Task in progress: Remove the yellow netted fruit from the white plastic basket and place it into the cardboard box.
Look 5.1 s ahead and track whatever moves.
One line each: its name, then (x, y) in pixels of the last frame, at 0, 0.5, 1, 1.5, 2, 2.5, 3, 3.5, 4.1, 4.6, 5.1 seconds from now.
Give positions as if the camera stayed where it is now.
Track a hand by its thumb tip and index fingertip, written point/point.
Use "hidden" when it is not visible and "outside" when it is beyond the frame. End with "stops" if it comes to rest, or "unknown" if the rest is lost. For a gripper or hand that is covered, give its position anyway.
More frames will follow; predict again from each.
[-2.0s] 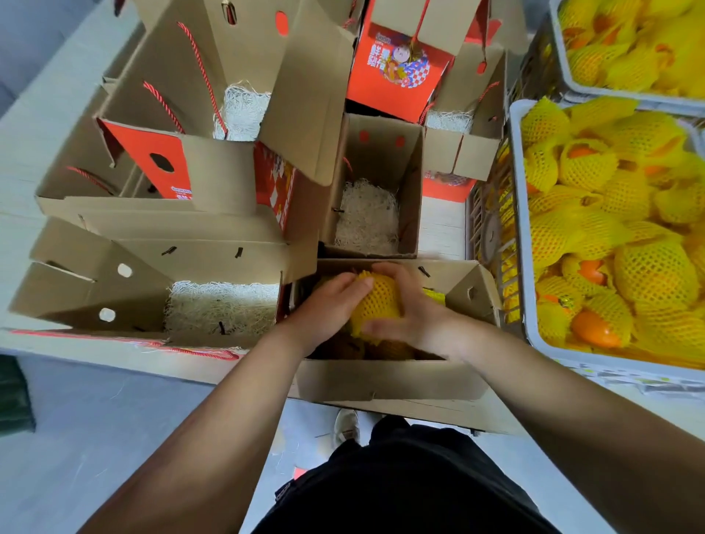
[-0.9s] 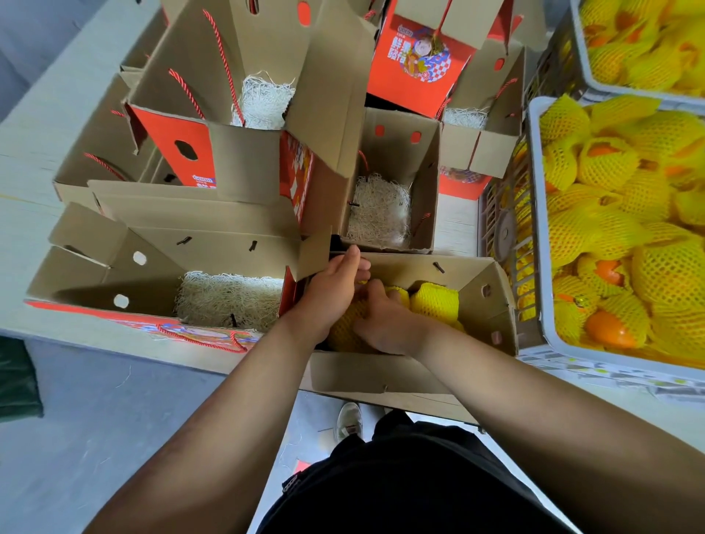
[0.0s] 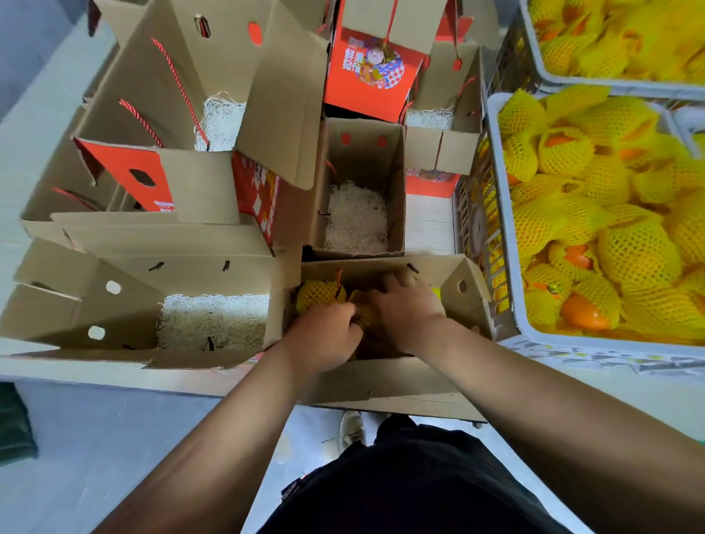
yellow netted fruit: (535, 226) (535, 226) (535, 226) (535, 226) (535, 226) (539, 230) (410, 312) (395, 328) (389, 330) stops
left hand: (357, 322)/(359, 321) (369, 308)/(376, 281) (379, 320)/(383, 291) (407, 319)/(394, 291) (413, 318)/(415, 290) (411, 318)/(412, 293) (359, 244)/(394, 272) (380, 335)/(381, 335) (373, 328)/(368, 325) (387, 318)/(385, 297) (494, 276)/(502, 276)
right hand: (374, 321)/(365, 291) (370, 287)/(386, 293) (394, 327)/(417, 299) (433, 321)/(435, 278) (548, 238)/(556, 206) (515, 259)/(539, 209) (383, 290)/(399, 270) (379, 321)/(411, 299) (409, 311)/(422, 292) (423, 322)/(418, 299) (560, 266)/(553, 249)

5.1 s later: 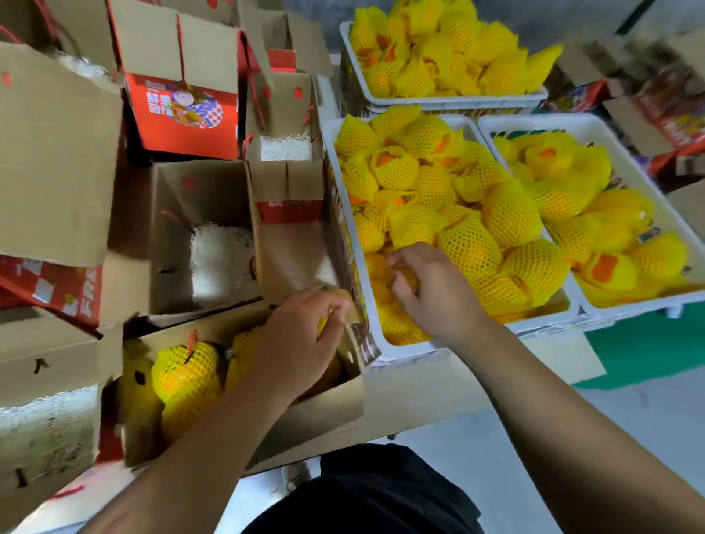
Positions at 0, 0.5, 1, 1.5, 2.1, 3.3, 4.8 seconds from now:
yellow netted fruit: (469, 249) (468, 245) (280, 294) (296, 357) (301, 344) (310, 339) (310, 339)
yellow netted fruit: (415, 226) (415, 226) (415, 226) (415, 226) (415, 226) (415, 226) (435, 232)
yellow netted fruit: (534, 271) (534, 271) (534, 271) (534, 271) (534, 271) (534, 271) (535, 253)
left hand: (341, 306)/(351, 302) (373, 274)/(386, 270) (257, 294)/(259, 285) (245, 382)/(247, 379) (250, 395)/(245, 409) (293, 336)/(302, 322) (454, 252)/(423, 209)
right hand: (400, 279)/(393, 264) (452, 263)/(461, 230) (267, 298)/(274, 274) (285, 384)/(304, 333) (297, 377)/(315, 352) (332, 284)/(332, 291) (524, 272)/(544, 235)

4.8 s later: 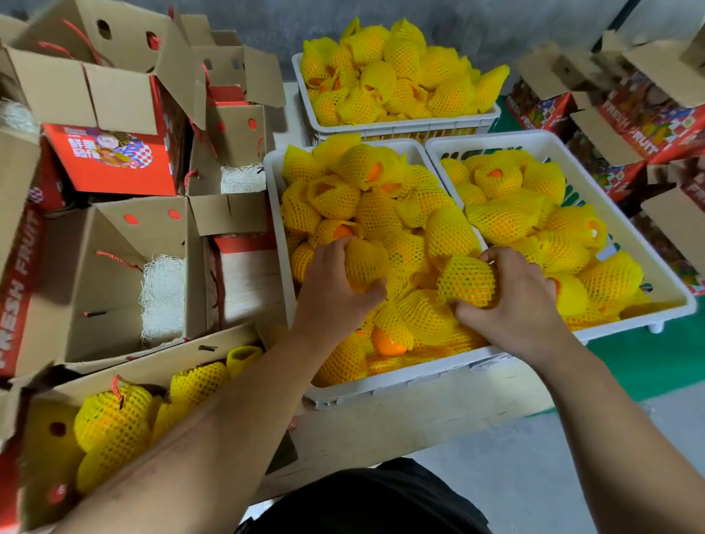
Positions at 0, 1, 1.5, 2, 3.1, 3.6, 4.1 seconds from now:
red cardboard fruit box: (154, 424) (154, 424) (154, 424) (154, 424) (154, 424) (154, 424) (142, 445)
yellow netted fruit: (363, 264) (109, 421) (60, 447) (85, 451) (117, 431) (128, 420) (128, 425)
yellow netted fruit: (470, 282) (179, 399) (169, 402) hidden (172, 414) stops
yellow netted fruit: (405, 253) (405, 253) (405, 253) (405, 253) (381, 269) (219, 376) (222, 394)
left hand: (386, 284)/(355, 241) (123, 405)/(100, 381) (152, 417)/(120, 376) (216, 376)/(220, 362) (116, 415)/(131, 396) (114, 416)/(114, 380) (90, 456)/(93, 420)
right hand: (454, 304)/(478, 263) (162, 386)/(195, 377) (158, 394)/(192, 369) (364, 292)/(375, 254) (370, 295)/(380, 250) (198, 394)/(216, 353) (217, 395)/(219, 372)

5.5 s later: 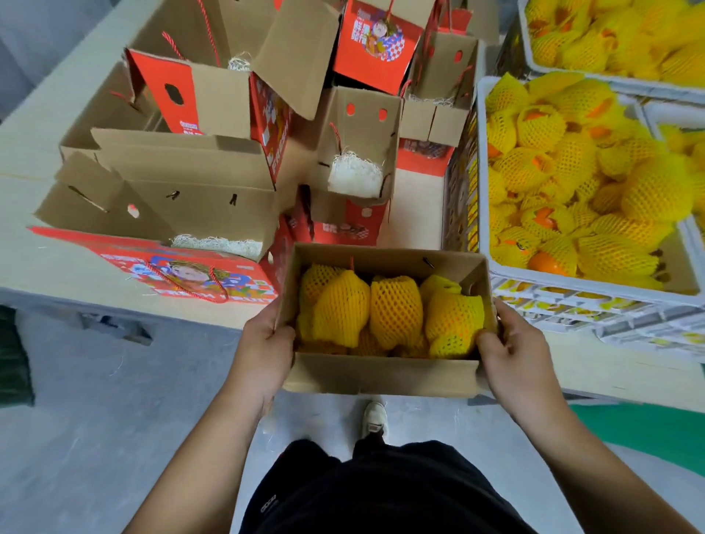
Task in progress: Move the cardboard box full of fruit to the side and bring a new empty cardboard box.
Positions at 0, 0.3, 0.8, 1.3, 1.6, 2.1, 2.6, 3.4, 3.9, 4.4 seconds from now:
red cardboard fruit box: (386, 319) (378, 343) (187, 396) (36, 327) outside (17, 194) (33, 205) stops
red cardboard fruit box: (171, 226) (171, 226) (171, 226) (171, 226) (171, 226) (171, 226) (171, 226) (171, 226) (172, 210) (227, 244)
left hand: (284, 326)/(309, 298) (243, 364)/(259, 362) outside outside outside outside outside (93, 120)/(103, 107) (200, 186)/(212, 169) (264, 242)/(279, 228)
right hand: (487, 334)/(468, 303) (504, 392)/(477, 347) (229, 480)/(176, 440) (43, 336)/outside outside outside outside (114, 127)/(134, 93) (245, 217)/(278, 194) (342, 247)/(337, 232)

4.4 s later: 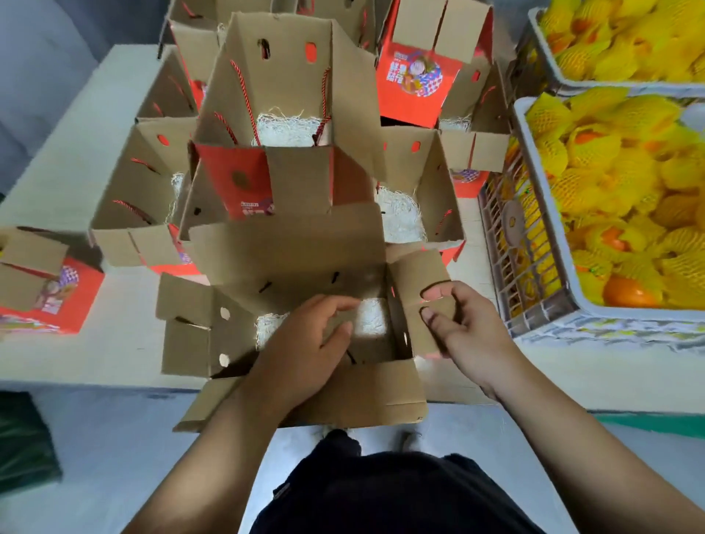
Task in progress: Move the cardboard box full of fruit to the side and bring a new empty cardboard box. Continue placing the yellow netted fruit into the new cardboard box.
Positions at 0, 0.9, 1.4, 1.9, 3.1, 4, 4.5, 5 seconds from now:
red cardboard fruit box: (303, 325) (409, 313) (406, 305) (403, 326) (403, 310) (399, 323) stops
yellow netted fruit: (614, 239) (614, 239) (614, 239) (614, 239) (614, 239) (614, 239) (617, 232) (637, 208)
left hand: (348, 320)/(359, 301) (346, 329)/(317, 296) (365, 375)/(337, 365) (359, 401)/(317, 305) (374, 353)/(322, 276) (581, 267)/(585, 244) (623, 243)/(630, 227) (646, 188)/(596, 187)
right hand: (426, 310)/(424, 298) (532, 305)/(537, 286) (537, 315)/(562, 278) (501, 359)/(511, 276) (495, 287)/(484, 275) (617, 261)/(619, 236) (582, 254)/(611, 226) (631, 212)/(645, 189)

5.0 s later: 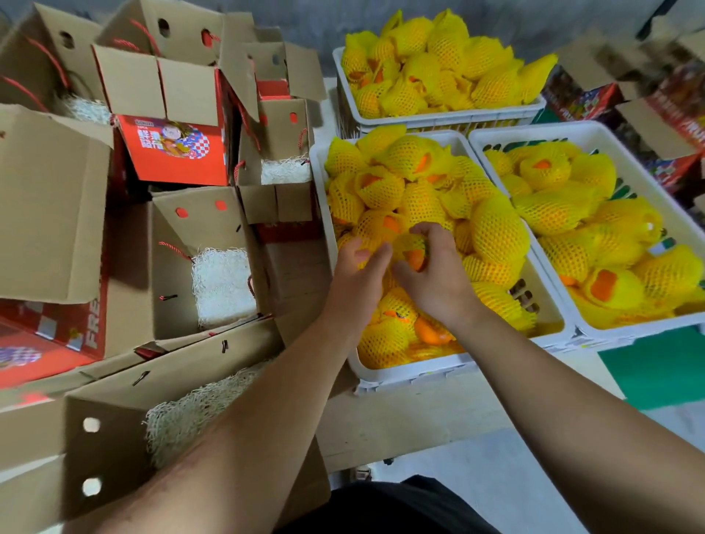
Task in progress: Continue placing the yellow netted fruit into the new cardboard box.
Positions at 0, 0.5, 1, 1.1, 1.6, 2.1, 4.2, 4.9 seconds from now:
yellow netted fruit: (405, 253) (364, 270) (366, 276) (370, 271) (379, 290) (239, 337) (139, 413) (146, 411)
yellow netted fruit: (498, 229) (498, 229) (498, 229) (498, 229) (476, 229) (288, 307) (230, 390) (176, 398)
left hand: (391, 241)/(370, 236) (342, 244)/(374, 248) (381, 263)/(380, 246) (383, 260)/(379, 246) (390, 272)/(383, 261) (241, 325)/(236, 309) (154, 442)/(157, 429) (187, 441)/(197, 428)
right hand: (393, 262)/(413, 232) (378, 273)/(371, 253) (378, 273)/(389, 240) (383, 266)/(396, 231) (459, 255)/(491, 218) (277, 315)/(285, 293) (207, 402)/(242, 369) (197, 390)/(199, 385)

